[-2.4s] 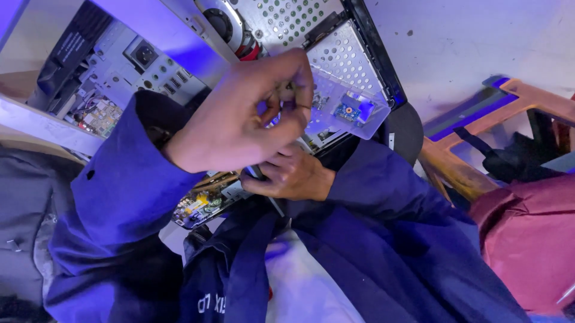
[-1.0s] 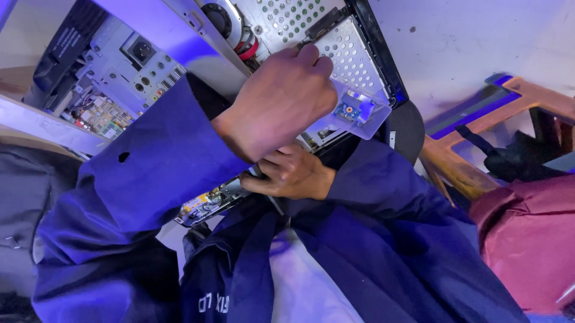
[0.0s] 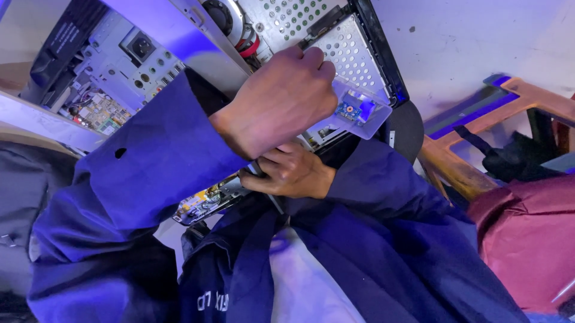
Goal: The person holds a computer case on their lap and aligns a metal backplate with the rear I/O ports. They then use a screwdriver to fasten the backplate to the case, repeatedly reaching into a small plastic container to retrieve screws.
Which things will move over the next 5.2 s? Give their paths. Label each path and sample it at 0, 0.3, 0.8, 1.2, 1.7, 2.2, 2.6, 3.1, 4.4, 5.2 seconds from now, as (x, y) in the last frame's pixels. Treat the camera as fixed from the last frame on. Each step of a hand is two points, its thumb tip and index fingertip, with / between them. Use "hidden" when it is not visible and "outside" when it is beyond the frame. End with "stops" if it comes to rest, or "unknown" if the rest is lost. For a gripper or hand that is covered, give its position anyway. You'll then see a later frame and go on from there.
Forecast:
dark gray pen-style screwdriver: (261, 176) (273, 200) (240, 159) (242, 163) (252, 196) (304, 216) (292, 161) (288, 144) (340, 189) (300, 160)
left hand: (308, 90)/(302, 109) (296, 119)/(305, 103) (197, 167)/(204, 162) (217, 167)/(233, 157) (209, 164)/(225, 159) (206, 164)/(224, 161) (194, 170)/(221, 169) (199, 161)/(221, 161) (213, 142)/(222, 141) (204, 100)/(208, 107)
right hand: (252, 160)/(244, 173) (249, 164)/(244, 179) (220, 165)/(224, 167) (224, 169)/(238, 174) (243, 235)/(234, 189) (274, 210)/(275, 166) (259, 161)/(258, 152) (271, 128)/(271, 122) (332, 190)/(335, 141) (284, 160)/(308, 151)

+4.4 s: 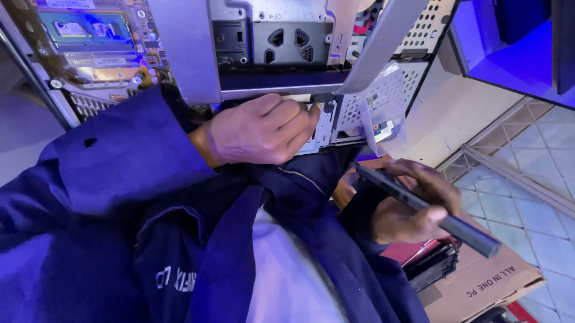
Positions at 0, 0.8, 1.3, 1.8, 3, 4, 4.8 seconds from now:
dark gray pen-style screwdriver: (422, 208) (416, 177) (399, 166) (396, 157) (372, 160) (391, 173) (331, 131)
left hand: (309, 115)/(309, 117) (309, 62)/(314, 73) (310, 63)/(312, 76) (315, 65)/(315, 80) (320, 66)/(318, 79) (316, 62)/(317, 74) (319, 77)/(316, 81)
right hand: (437, 210)/(411, 167) (393, 170)/(427, 173) (373, 154)/(410, 160) (366, 144)/(405, 149) (331, 133)/(369, 145) (354, 148)/(393, 161) (339, 123)/(338, 105)

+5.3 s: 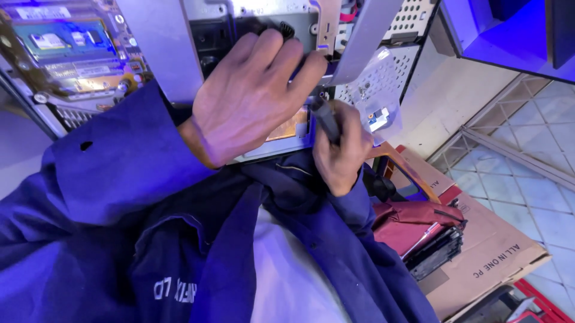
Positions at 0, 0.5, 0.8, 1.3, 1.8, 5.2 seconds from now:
dark gray pen-style screwdriver: (325, 118) (352, 119) (357, 114) (376, 145) (311, 141) (302, 135)
left hand: (301, 60)/(308, 63) (318, 114)/(297, 117) (316, 117)/(303, 112) (320, 122)/(311, 115) (319, 122)/(308, 108) outside
right hand: (323, 112)/(329, 108) (316, 120)/(320, 113) (318, 110)/(319, 107) (343, 133)/(341, 128) (308, 136)/(326, 102) (278, 150)/(320, 99)

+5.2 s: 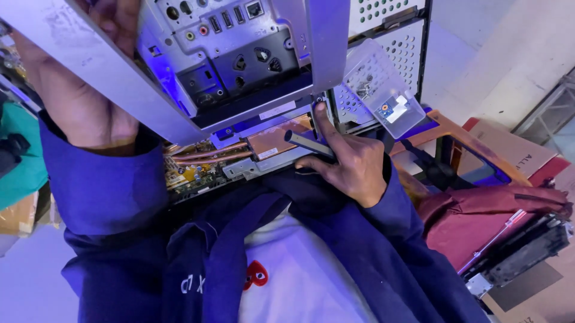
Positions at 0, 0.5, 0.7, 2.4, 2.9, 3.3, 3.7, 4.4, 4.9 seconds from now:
left hand: (113, 11)/(76, 14) outside outside (126, 16)/(120, 46) (129, 30)/(135, 34) (136, 32)/(131, 35) (25, 64)/(17, 80) (211, 156)/(234, 115) (296, 172)/(309, 171)

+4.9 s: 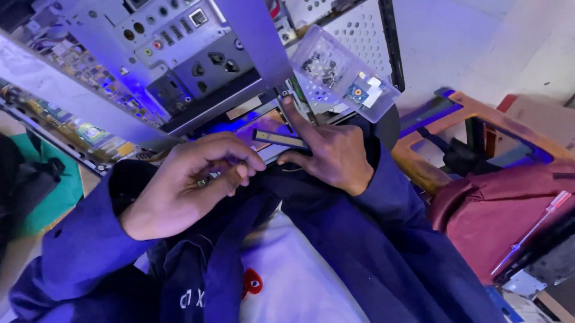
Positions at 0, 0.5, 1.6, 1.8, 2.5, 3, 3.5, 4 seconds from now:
dark gray pen-style screwdriver: (283, 140) hidden (287, 144) (288, 143) (288, 143) (290, 142) (284, 144) (340, 148)
left hand: (246, 168)/(261, 166) (315, 121)/(334, 117) (331, 82)/(318, 99) (331, 80)/(320, 100) (327, 81)/(319, 101) (287, 117)/(289, 112) (250, 108)/(275, 106) (233, 107)/(244, 99)
right hand: (277, 159)/(288, 103) (297, 147)/(316, 152) (280, 156)/(295, 129) (280, 155)/(295, 128) (280, 155)/(298, 132) (278, 158)/(294, 115) (280, 159)/(287, 110) (307, 138)/(314, 127)

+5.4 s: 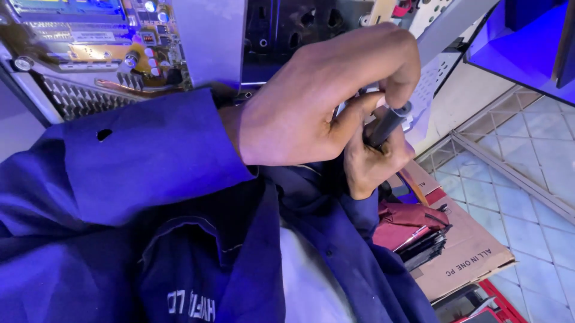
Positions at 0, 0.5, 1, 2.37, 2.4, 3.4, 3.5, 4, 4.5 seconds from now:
dark gray pen-style screwdriver: (386, 126) (375, 125) (371, 130) (501, 192) (493, 186) (448, 177) (452, 177) (461, 185) (446, 177)
left hand: (344, 105)/(383, 103) (350, 99)/(384, 96) (343, 105)/(387, 93) (398, 100)/(398, 97) (398, 101)/(398, 98) (386, 128)/(384, 124) (388, 128)/(386, 124) (407, 109)/(408, 118) (399, 103)/(401, 113)
right hand: (362, 106)/(368, 142) (357, 102)/(364, 136) (353, 99)/(363, 129) (514, 209)/(490, 168) (511, 203)/(488, 165) (409, 167)/(463, 149) (411, 166)/(455, 147) (420, 159)/(449, 162) (396, 137)/(425, 147)

